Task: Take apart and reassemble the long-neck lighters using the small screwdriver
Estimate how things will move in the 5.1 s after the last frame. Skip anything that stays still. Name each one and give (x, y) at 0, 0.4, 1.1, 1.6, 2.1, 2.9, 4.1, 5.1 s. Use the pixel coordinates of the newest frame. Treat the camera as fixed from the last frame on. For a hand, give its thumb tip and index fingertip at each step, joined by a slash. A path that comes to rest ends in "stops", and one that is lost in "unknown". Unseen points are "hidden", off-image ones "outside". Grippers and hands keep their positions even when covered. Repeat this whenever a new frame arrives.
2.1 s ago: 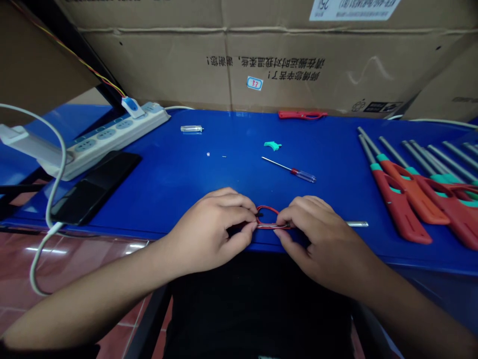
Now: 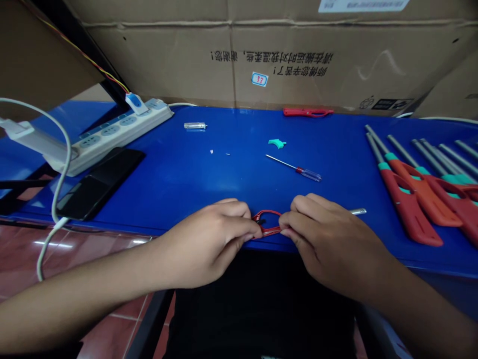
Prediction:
green plastic trigger: (277, 143) (277, 143) (277, 143) (277, 143) (277, 143) (277, 143) (277, 143) (268, 200)
left hand: (249, 235)/(265, 242) (248, 235)/(264, 237) (247, 231)/(260, 238) (248, 229)/(273, 233) (249, 227)/(269, 236) (242, 232)/(264, 234) (249, 226)/(257, 213) (263, 215)/(271, 203)
right hand: (288, 226)/(283, 229) (288, 229)/(282, 230) (285, 234)/(272, 237) (287, 230)/(276, 229) (291, 233)/(284, 233) (293, 232)/(285, 230) (280, 212)/(268, 198) (266, 201)/(277, 201)

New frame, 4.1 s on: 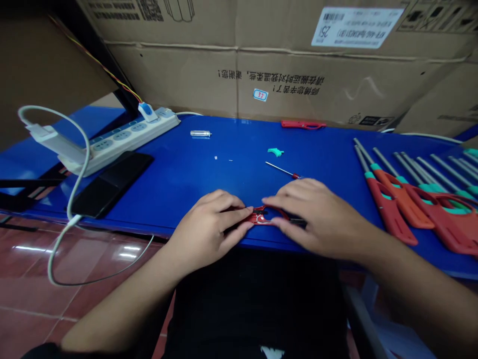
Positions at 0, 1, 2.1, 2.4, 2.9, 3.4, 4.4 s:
green plastic trigger: (276, 152) (269, 200) (270, 211) (270, 211) (268, 211) (269, 209) (263, 210)
left hand: (251, 224)/(258, 213) (265, 212)/(271, 202) (257, 228)/(264, 227) (260, 229)/(266, 214) (259, 222)/(263, 206) (259, 222)/(263, 208) (251, 224)/(259, 217)
right hand: (279, 212)/(267, 200) (268, 200)/(277, 201) (284, 214)/(278, 217) (282, 217)/(277, 220) (280, 217)/(273, 219) (284, 213)/(278, 218) (276, 216)/(276, 223)

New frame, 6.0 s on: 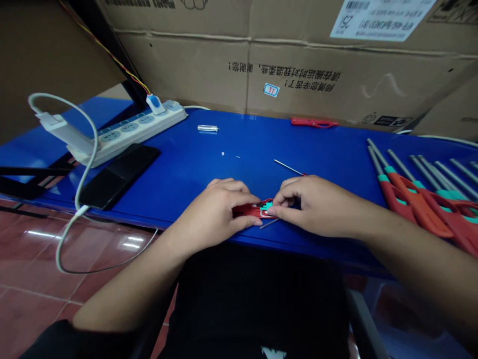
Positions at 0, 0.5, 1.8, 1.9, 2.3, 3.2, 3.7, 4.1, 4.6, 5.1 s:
clear lighter fuel tank: (208, 129) (208, 129) (208, 129) (208, 129) (207, 123) (205, 112) (203, 105) (261, 119) (272, 115) (271, 115)
left hand: (261, 221)/(264, 205) (264, 220)/(268, 204) (264, 218)/(271, 199) (263, 218)/(271, 197) (244, 150)/(245, 142) (211, 119)/(207, 119) (211, 113)/(207, 111) (268, 124)/(265, 125) (280, 112)/(276, 118) (281, 115)/(273, 118)
right hand: (272, 210)/(277, 216) (273, 208)/(275, 216) (274, 208)/(274, 214) (276, 206)/(275, 210) (322, 148)/(318, 154) (229, 154)/(229, 157) (211, 145)/(219, 151) (276, 149)/(276, 150) (287, 132)/(287, 135) (284, 135)/(284, 139)

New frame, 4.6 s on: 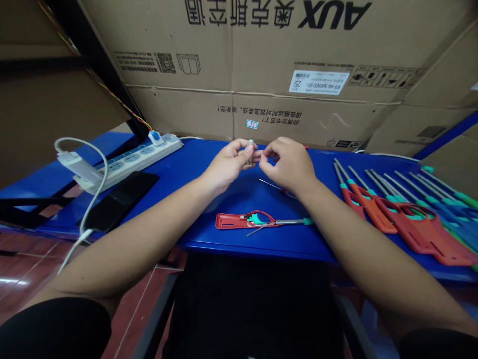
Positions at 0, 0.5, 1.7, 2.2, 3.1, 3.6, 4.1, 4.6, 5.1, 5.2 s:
opened red long-neck lighter: (265, 220) (265, 220) (265, 220) (265, 220) (253, 219) stops
clear lighter fuel tank: (249, 149) (249, 149) (251, 158) (249, 158) (234, 235) stops
tiny white plastic valve piece: hidden hidden (261, 156) (258, 156) (245, 231) stops
left hand: (257, 145)/(255, 149) (258, 147)/(252, 149) (256, 158)/(263, 158) (253, 161)/(259, 160) (239, 239)/(246, 229) (239, 239)/(242, 228) stops
right hand: (264, 158)/(265, 160) (263, 160)/(264, 163) (269, 152)/(266, 157) (275, 145)/(272, 144) (253, 227)/(256, 232) (256, 226)/(254, 230) stops

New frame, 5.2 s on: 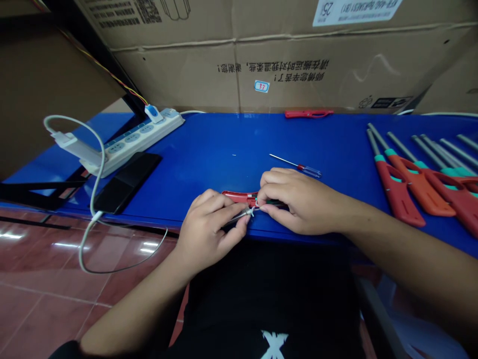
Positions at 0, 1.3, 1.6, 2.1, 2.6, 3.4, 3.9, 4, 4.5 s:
clear lighter fuel tank: (242, 214) (244, 213) (244, 213) (244, 213) (244, 212) (238, 201) (234, 203) (231, 204) (230, 203)
tiny white plastic valve piece: (252, 211) (252, 211) (252, 211) (252, 211) (252, 211) (247, 201) stops
left hand: (247, 219)/(250, 208) (245, 218)/(249, 206) (245, 218)/(249, 206) (245, 216)/(249, 206) (244, 217)/(248, 206) (240, 204)/(247, 193) (242, 206)/(248, 192) (241, 204)/(247, 196) (240, 201)/(242, 202)
right hand: (266, 207)/(262, 211) (263, 206)/(257, 212) (263, 206)/(255, 212) (261, 208)/(256, 212) (259, 209)/(257, 215) (265, 194)/(257, 195) (263, 196)/(255, 197) (263, 196)/(256, 197) (259, 207)/(248, 202)

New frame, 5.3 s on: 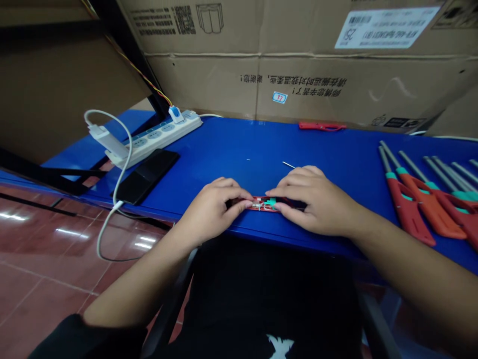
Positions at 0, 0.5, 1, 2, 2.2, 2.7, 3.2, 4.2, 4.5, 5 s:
clear lighter fuel tank: (240, 203) (245, 203) (253, 206) (255, 205) (255, 205) (254, 207) (255, 205) hidden hidden hidden
left hand: (251, 201)/(254, 201) (270, 145)/(268, 146) (265, 211)/(272, 209) (265, 211)/(270, 209) (265, 211)/(268, 211) (264, 210)/(273, 210) (264, 210)/(270, 209) (270, 209)/(268, 209) stops
right hand: (278, 205)/(267, 198) (310, 188)/(308, 188) (296, 215)/(282, 207) (296, 214)/(287, 215) (295, 214)/(287, 215) (297, 215)/(286, 215) (296, 219)/(285, 215) (295, 219)/(282, 212) stops

